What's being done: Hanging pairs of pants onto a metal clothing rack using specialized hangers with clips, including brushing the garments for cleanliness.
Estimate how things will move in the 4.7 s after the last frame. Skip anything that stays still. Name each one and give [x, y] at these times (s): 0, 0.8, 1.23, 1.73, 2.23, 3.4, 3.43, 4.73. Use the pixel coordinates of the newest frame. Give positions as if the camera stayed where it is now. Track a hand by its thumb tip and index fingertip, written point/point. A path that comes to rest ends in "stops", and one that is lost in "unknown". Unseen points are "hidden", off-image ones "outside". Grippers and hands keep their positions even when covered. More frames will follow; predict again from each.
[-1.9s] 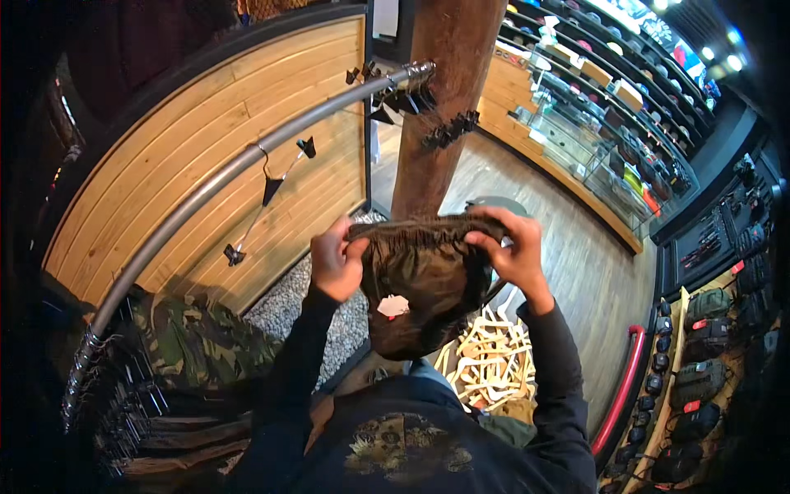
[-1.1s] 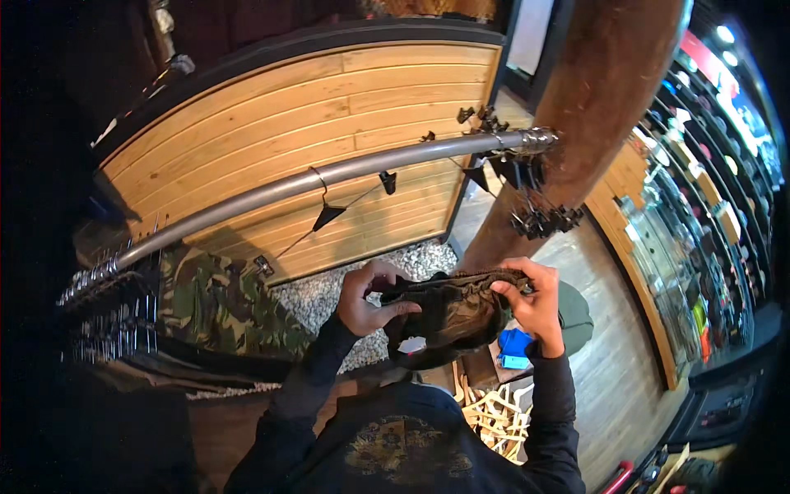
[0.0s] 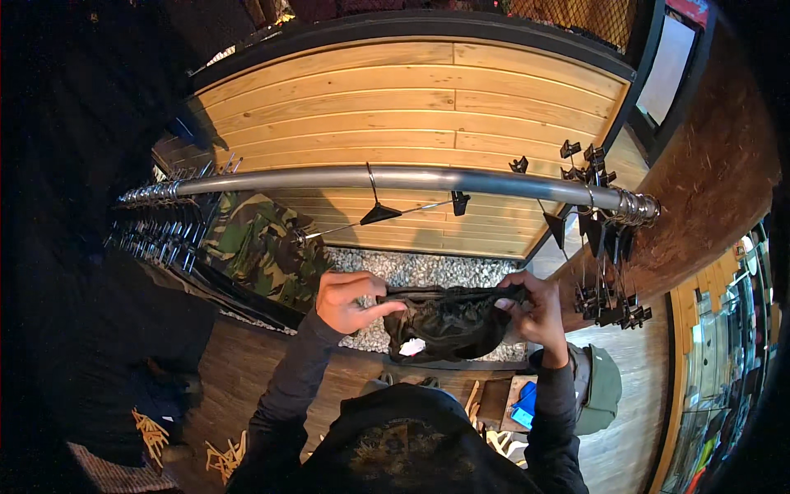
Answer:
dark camouflage pants: [449, 321] [361, 299] [321, 286] [320, 286] [333, 267] [360, 266] [361, 265] [368, 261]
black clip hanger: [379, 214] [379, 214] [398, 211] [383, 223] [409, 220] [425, 223] stops
left hand: [400, 312]/[378, 300] [307, 264]/[309, 257] [295, 262]/[302, 251] [309, 246]/[310, 243] [328, 242]/[323, 238] [335, 245]/[327, 245] [335, 245]/[327, 245] [330, 226]/[327, 214]
right hand: [498, 303]/[504, 289] [384, 281]/[384, 255] [329, 247]/[319, 220] [329, 245]/[314, 223] [343, 242]/[330, 215] [413, 218]/[433, 206] [411, 223]/[430, 209] [401, 230]/[416, 229]

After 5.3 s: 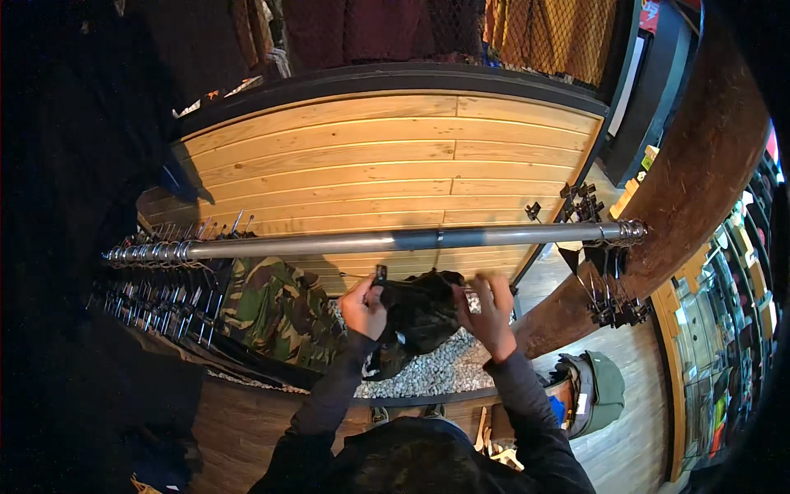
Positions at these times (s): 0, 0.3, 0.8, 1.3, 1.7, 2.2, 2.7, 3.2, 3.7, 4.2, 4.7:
dark camouflage pants: [421, 311] [417, 312] [415, 318] [421, 329] [421, 325] [426, 329] [421, 331] [427, 333] [428, 332] [430, 341] [439, 340]
black clip hanger: [432, 278] [423, 277] [421, 280] [418, 279] [421, 271] [424, 272] [420, 274] [421, 274] [416, 273] [398, 274] [404, 272]
left hand: [375, 287]/[375, 281] [368, 287]/[368, 278] [364, 288]/[362, 285] [362, 290]/[360, 282] [378, 282]/[361, 271] [410, 278]/[411, 271] [401, 277]/[408, 268] [403, 280]/[406, 275] [404, 283]/[408, 277] [455, 283]/[452, 258] [446, 285]/[457, 258]
right hand: [457, 286]/[466, 280] [453, 311]/[464, 292] [447, 299]/[458, 289] [455, 301]/[510, 277] [454, 295]/[502, 263] [451, 297]/[497, 265] [448, 297]/[466, 266] [455, 301]/[470, 267] [452, 300]/[473, 272] [450, 301]/[466, 273] [452, 306]/[474, 277]

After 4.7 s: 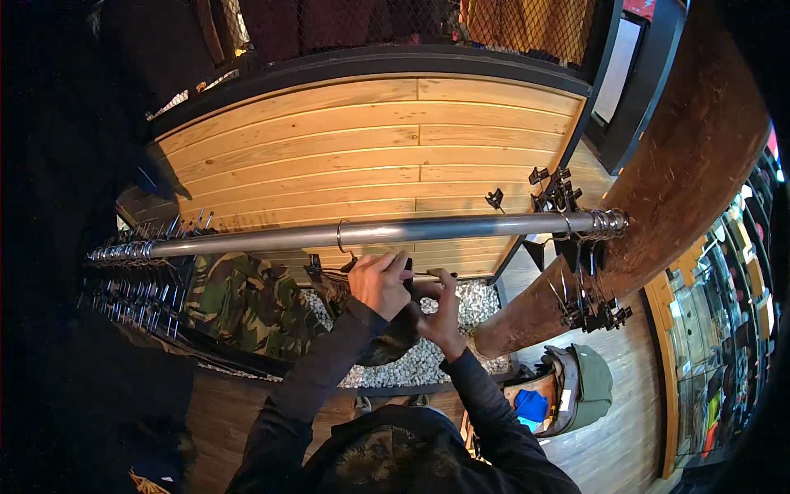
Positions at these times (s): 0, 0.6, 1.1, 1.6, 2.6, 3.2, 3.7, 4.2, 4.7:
dark camouflage pants: [393, 336] [400, 337] [400, 327] [400, 332] [405, 332] [410, 330] [367, 310] [370, 312] [374, 313]
left hand: [395, 280]/[406, 250] [403, 273]/[412, 251] [404, 267]/[403, 251] [392, 272]/[406, 253] [404, 270]/[410, 246] [409, 271]/[411, 241] [319, 266]/[298, 253] [325, 270]/[303, 266] [332, 271]/[309, 277]
right hand: [407, 300]/[428, 270] [421, 290]/[441, 276] [419, 288]/[440, 271] [418, 284]/[442, 274] [420, 273]/[456, 256] [436, 262]/[457, 241] [393, 268]/[417, 254] [401, 265]/[429, 268] [405, 259]/[432, 249]

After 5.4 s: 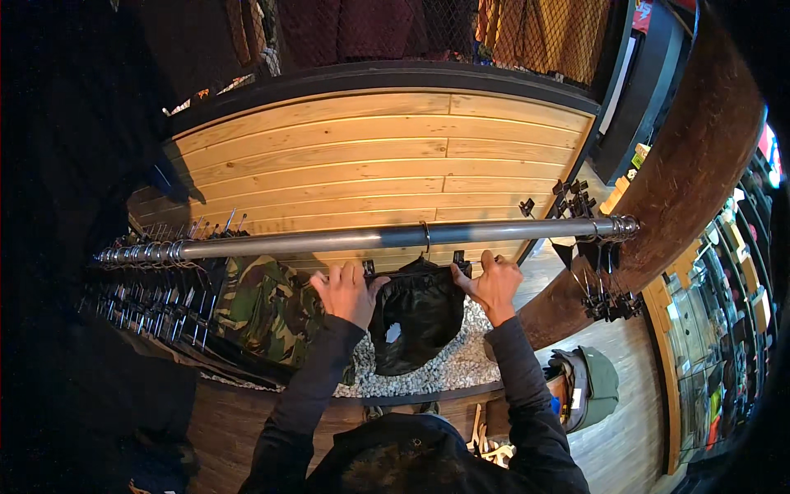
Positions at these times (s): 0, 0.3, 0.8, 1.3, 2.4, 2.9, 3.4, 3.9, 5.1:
dark camouflage pants: [416, 316] [421, 312] [424, 310] [424, 310] [424, 310] [424, 310] [427, 310] [427, 308] [452, 283]
black clip hanger: [421, 264] [429, 262] [431, 263] [431, 263] [431, 263] [431, 263] [429, 255] [426, 258] [411, 249]
blue clothes brush: hidden hidden hidden [572, 412] [534, 431] [494, 336] [478, 285] [500, 296] [482, 298]
left hand: [382, 275]/[358, 278] [395, 273]/[370, 270] [389, 274]/[363, 258] [505, 385]/[515, 374] [510, 409]/[518, 398] [427, 325]/[422, 316] [393, 276]/[399, 263] [392, 278]/[396, 266] [421, 315]/[421, 291]
right hand: [452, 265]/[487, 267] [462, 263]/[492, 266] [463, 273]/[492, 262] [539, 373]/[563, 363] [514, 424]/[526, 422] [474, 348]/[501, 329] [487, 296]/[483, 271] [499, 298]/[518, 279] [460, 301]/[475, 303]

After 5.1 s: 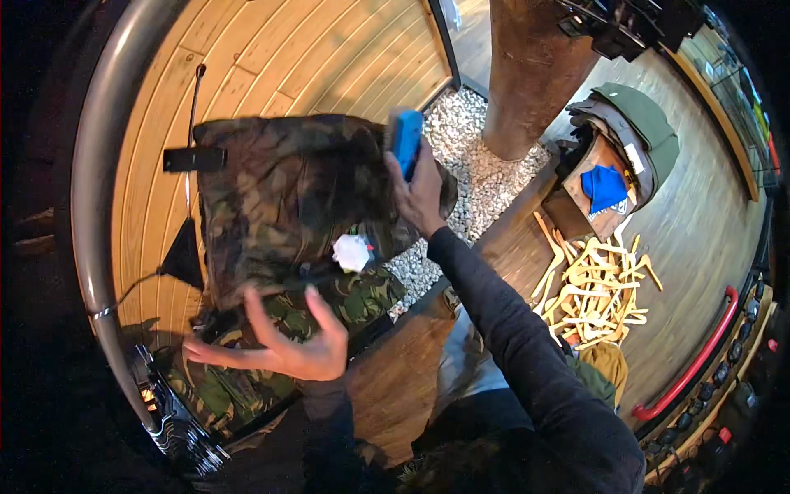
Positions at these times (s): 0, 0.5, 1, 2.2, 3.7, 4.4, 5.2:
dark camouflage pants: [302, 198] [255, 275] [309, 256] [300, 206] [282, 186] [302, 204] [312, 221]
blue clothes brush: [405, 140] [429, 203] [452, 244] [392, 251] [391, 247] [415, 240] [454, 240]
left hand: [307, 286]/[253, 281] [388, 286]/[389, 263] [399, 291]/[396, 274] [386, 313]/[391, 314] [359, 267]/[336, 252] [377, 273]/[381, 261] [400, 321]/[386, 285]
right hand: [390, 161]/[416, 141] [421, 215]/[438, 206] [439, 252]/[453, 254] [385, 267]/[407, 249] [387, 251]/[414, 222] [401, 246]/[421, 229] [451, 249]/[468, 232]

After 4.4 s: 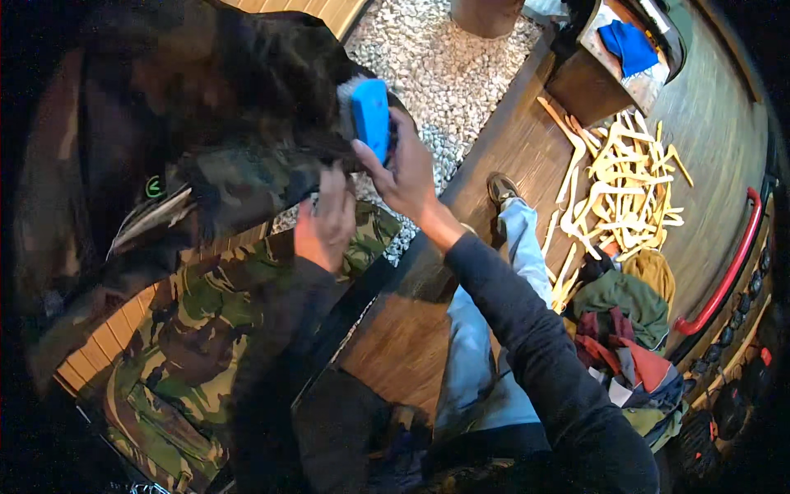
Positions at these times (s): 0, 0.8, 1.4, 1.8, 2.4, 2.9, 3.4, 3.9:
dark camouflage pants: [185, 136] [200, 154] hidden hidden [52, 240] hidden [154, 232] [179, 256]
black clip hanger: hidden [57, 228] [68, 121] [57, 157] hidden hidden hidden hidden
blue clothes brush: [367, 119] [446, 104] hidden hidden hidden [250, 41] [373, 103] [369, 146]
left hand: [333, 206]/[335, 185] [383, 276]/[341, 220] unknown
right hand: [354, 149]/[383, 114] [442, 130]/[463, 101] unknown

